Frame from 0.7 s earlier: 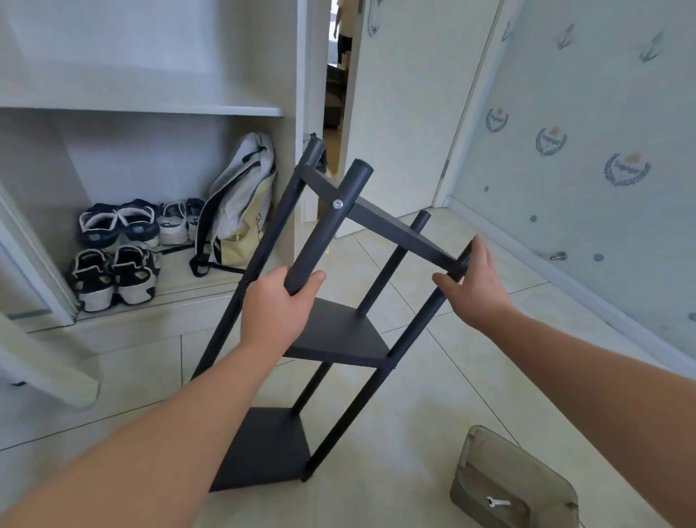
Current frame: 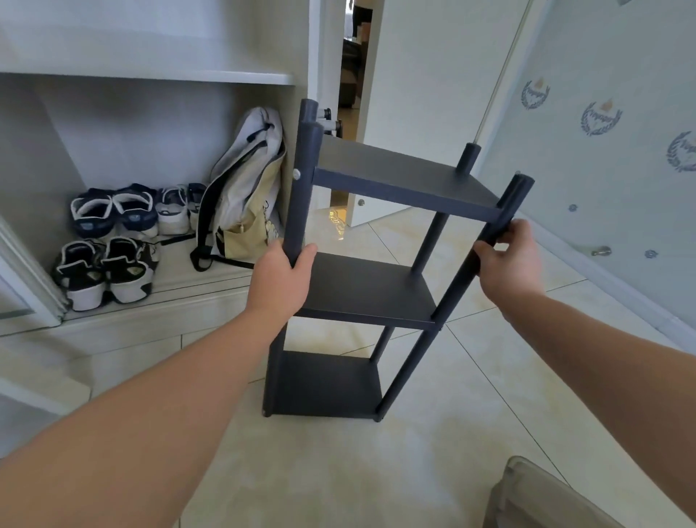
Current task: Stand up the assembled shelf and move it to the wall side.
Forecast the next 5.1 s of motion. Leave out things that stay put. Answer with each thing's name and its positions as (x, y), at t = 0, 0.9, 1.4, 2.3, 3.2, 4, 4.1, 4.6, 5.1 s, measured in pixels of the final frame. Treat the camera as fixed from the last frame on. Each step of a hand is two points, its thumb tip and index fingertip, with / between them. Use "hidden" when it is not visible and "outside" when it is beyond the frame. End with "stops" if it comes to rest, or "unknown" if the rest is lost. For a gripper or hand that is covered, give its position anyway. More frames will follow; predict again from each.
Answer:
black three-tier shelf: (364, 285) (365, 285) (365, 285) (365, 285) (365, 318) (483, 207) (498, 194) (540, 169) (568, 175)
left hand: (311, 241)/(301, 254) (320, 378)/(295, 339) (325, 435)/(300, 398) (400, 74)/(306, 69) (323, 162)/(294, 183) (501, 23)/(470, 53) (520, 17)/(490, 47) (563, 28)/(542, 47) (599, 55)/(579, 71)
right hand: (482, 243)/(492, 233) (390, 383)/(402, 328) (364, 439)/(374, 392) (604, 154)/(555, 133) (451, 165)/(479, 189) (627, 54)/(623, 80) (645, 43)/(642, 67) (662, 43)/(663, 65) (682, 72)/(682, 91)

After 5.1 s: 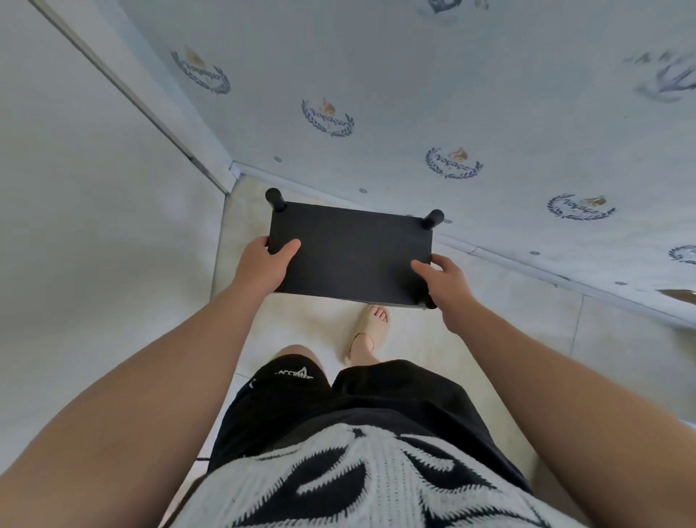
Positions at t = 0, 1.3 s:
black three-tier shelf: (350, 254) (357, 196)
left hand: (296, 237)/(282, 241) (307, 143)/(291, 144)
right hand: (417, 260)/(425, 256) (388, 170)/(401, 172)

